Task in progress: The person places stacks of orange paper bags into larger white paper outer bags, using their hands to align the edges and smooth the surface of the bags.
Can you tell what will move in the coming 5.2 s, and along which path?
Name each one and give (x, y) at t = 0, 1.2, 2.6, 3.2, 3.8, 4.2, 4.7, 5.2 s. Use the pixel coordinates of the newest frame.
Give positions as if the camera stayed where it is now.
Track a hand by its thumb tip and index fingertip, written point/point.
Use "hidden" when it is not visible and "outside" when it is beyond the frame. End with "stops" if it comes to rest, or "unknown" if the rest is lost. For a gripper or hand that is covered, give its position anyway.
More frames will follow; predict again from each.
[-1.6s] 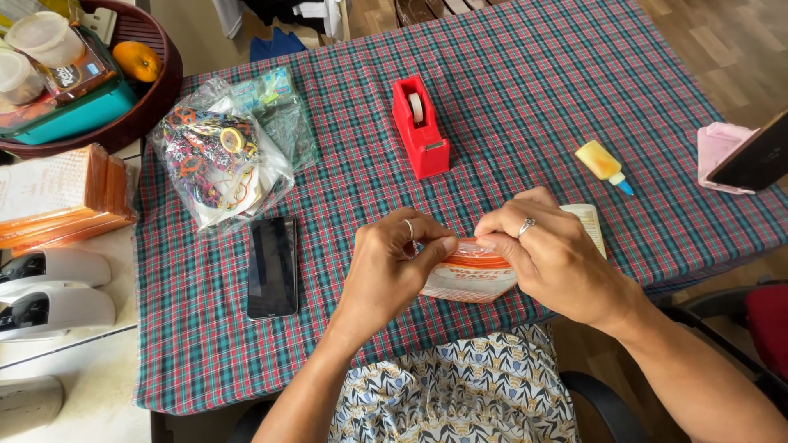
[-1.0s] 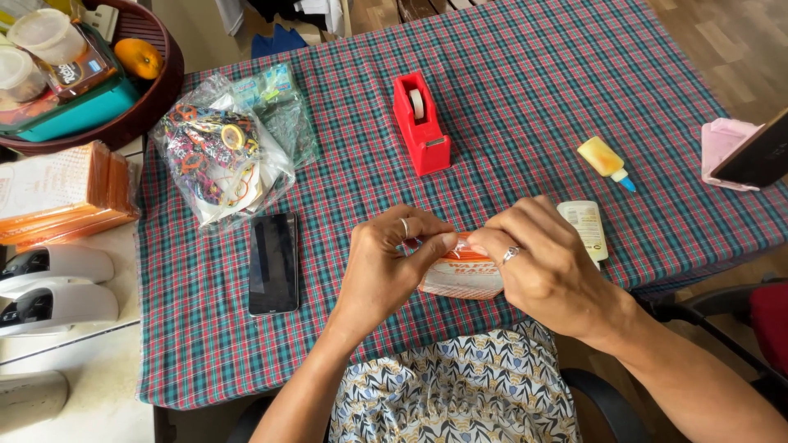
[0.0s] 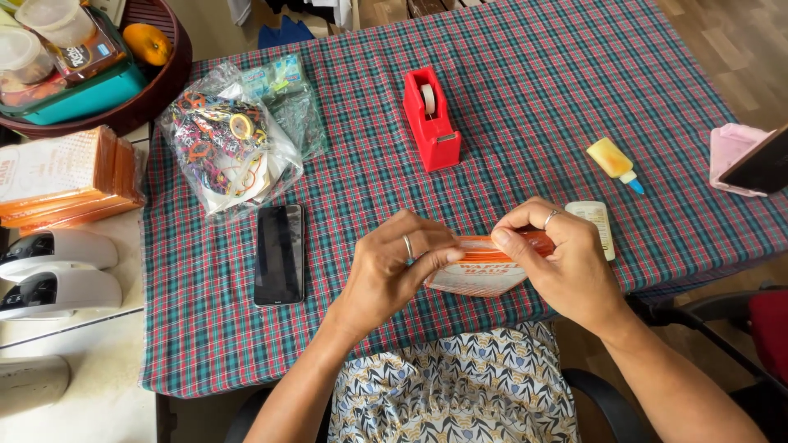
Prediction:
plastic-wrapped pack of orange and white Waffle Haus paper bags: (480, 265) (490, 263) (473, 254) (444, 275) (454, 278) (481, 284) (502, 280) (500, 265)
left hand: (465, 250)/(464, 243) (455, 265)/(463, 262) (440, 248)/(455, 230) (432, 249)/(444, 247) (442, 266)/(450, 254) (441, 291)/(453, 289) (462, 284)/(467, 268) (497, 270)/(491, 247)
right hand: (498, 231)/(494, 237) (447, 128)/(448, 132) (510, 197)/(527, 216) (471, 239)/(471, 247) (477, 248)/(484, 248) (474, 245)/(459, 246) (476, 259)/(451, 251) (534, 264)/(532, 251)

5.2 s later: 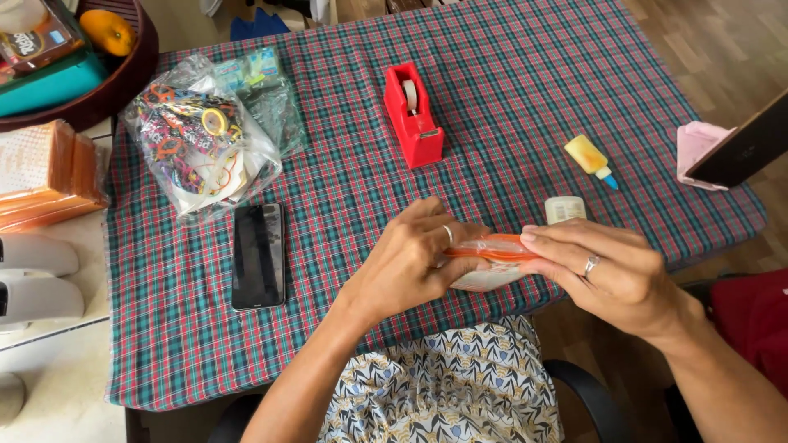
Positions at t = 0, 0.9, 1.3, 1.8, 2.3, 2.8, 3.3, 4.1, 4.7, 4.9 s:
plastic-wrapped pack of orange and white Waffle Haus paper bags: (490, 257) (463, 259) (448, 272) (448, 273) (440, 278) (468, 236) (443, 231) (467, 248) (489, 256) (496, 247)
left hand: (488, 263)/(481, 240) (457, 221)/(450, 194) (458, 236)/(460, 200) (462, 240)/(462, 202) (453, 223)/(445, 204) (454, 231)/(444, 190) (421, 221)/(412, 187) (468, 263)/(461, 236) (504, 253)/(499, 243) (497, 234)/(493, 232)
right hand: (524, 256)/(522, 243) (512, 218)/(509, 211) (453, 258)/(466, 212) (453, 263)/(467, 212) (475, 256)/(493, 216) (499, 232)/(514, 164) (471, 266)/(474, 249) (487, 250)/(487, 225) (499, 222)/(516, 237) (497, 246)/(505, 218)

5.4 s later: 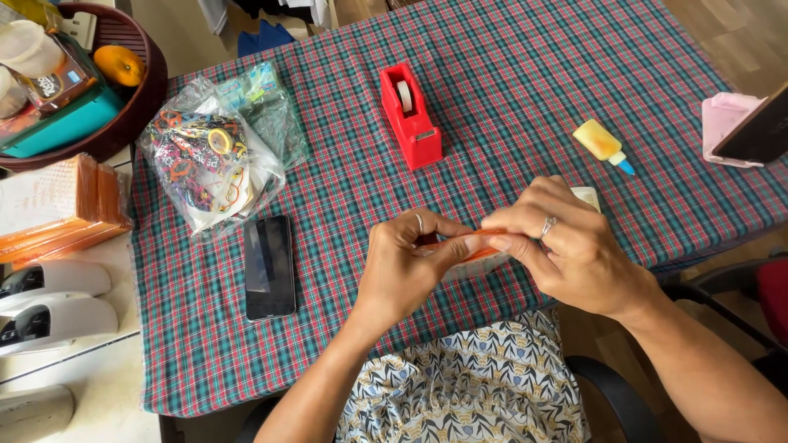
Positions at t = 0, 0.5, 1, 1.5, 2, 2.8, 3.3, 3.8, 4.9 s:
plastic-wrapped pack of orange and white Waffle Haus paper bags: (474, 256) (476, 254) (478, 252) (479, 250) (474, 246) (477, 243) (477, 243) (467, 253) (489, 283)
left hand: (479, 241)/(474, 238) (477, 237)/(477, 241) (468, 233)/(472, 233) (475, 240)/(473, 246) (473, 243)/(472, 245) (471, 236)/(472, 241) (471, 226)/(470, 236) (470, 214)/(470, 225) (490, 283)/(516, 266)
right hand: (489, 241)/(485, 227) (500, 234)/(497, 228) (495, 227)/(495, 233) (501, 214)/(502, 188) (420, 133)/(421, 129) (426, 156)/(429, 154) (507, 124)/(507, 126) (526, 220)/(540, 226) (551, 244)/(545, 263)

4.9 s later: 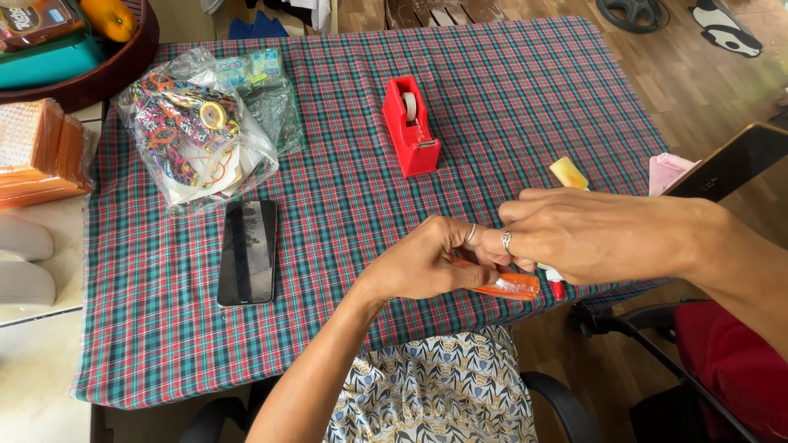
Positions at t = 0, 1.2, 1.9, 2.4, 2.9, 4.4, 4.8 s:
plastic-wrapped pack of orange and white Waffle Haus paper bags: (490, 281) (509, 273) (501, 277) (502, 249) (505, 255) (451, 241) (448, 240)
left hand: (496, 279)/(521, 265) (510, 270)/(509, 267) (513, 267)/(514, 262) (512, 220)/(513, 215) (499, 249)/(502, 243) (431, 249)/(441, 227) (426, 232)/(436, 228)
right hand: (547, 252)/(540, 267) (547, 265)/(538, 277) (523, 278)/(519, 255) (535, 247)/(537, 225) (537, 255)/(525, 243) (425, 169)/(424, 174) (452, 165)/(453, 163)

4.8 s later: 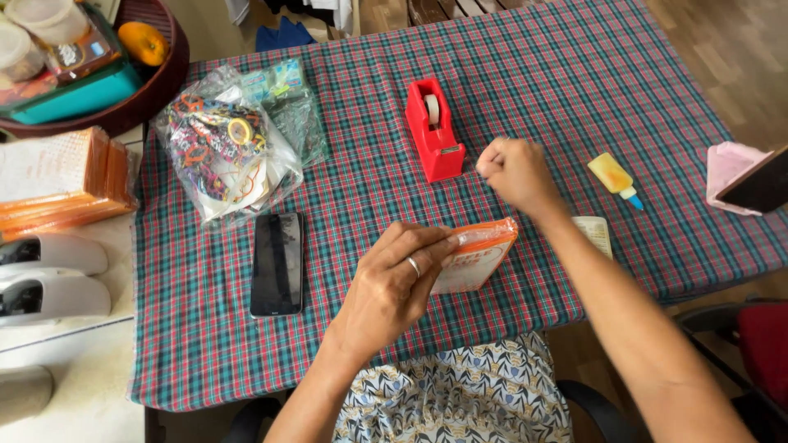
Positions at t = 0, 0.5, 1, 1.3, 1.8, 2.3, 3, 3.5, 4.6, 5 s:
plastic-wrapped pack of orange and white Waffle Haus paper bags: (468, 256) (444, 267) (447, 272) (454, 275) (476, 283) (463, 267) (437, 290) (428, 296) (451, 270) (438, 281)
left hand: (444, 247)/(456, 243) (429, 251)/(444, 219) (449, 234)/(445, 225) (458, 252)/(459, 248) (472, 296)/(467, 288) (462, 266)/(435, 219) (475, 293)/(431, 235) (493, 320)/(439, 250) (438, 283)/(423, 261) (423, 292)/(412, 271)
right hand: (477, 164)/(478, 163) (472, 231)/(480, 236) (460, 225)/(470, 225) (480, 224)/(489, 236) (475, 261)/(472, 260) (498, 234)/(470, 215) (490, 250)/(476, 218) (439, 276)/(434, 225) (469, 268)/(465, 240) (455, 280)/(444, 248)

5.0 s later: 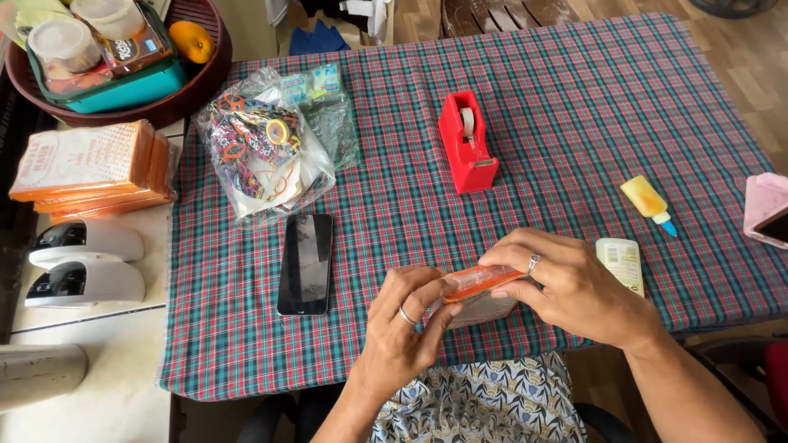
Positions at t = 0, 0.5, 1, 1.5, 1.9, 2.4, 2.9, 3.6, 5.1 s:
plastic-wrapped pack of orange and white Waffle Haus paper bags: (475, 295) (492, 300) (490, 299) (494, 295) (492, 295) (466, 298) (445, 320) (449, 324) (476, 341)
left hand: (460, 306)/(452, 284) (465, 331)/(463, 310) (456, 332)/(458, 313) (458, 331)/(461, 309) (454, 324)/(460, 305) (437, 307)/(440, 282) (434, 298)/(411, 262) (447, 312)/(406, 284) (470, 362)/(426, 345)
right hand: (490, 296)/(483, 264) (508, 153)/(502, 151) (482, 149)/(484, 154) (489, 174)/(484, 177) (479, 187)/(479, 184) (508, 217)/(516, 241) (456, 280)/(459, 284) (463, 274)/(466, 291) (476, 310)/(488, 315)

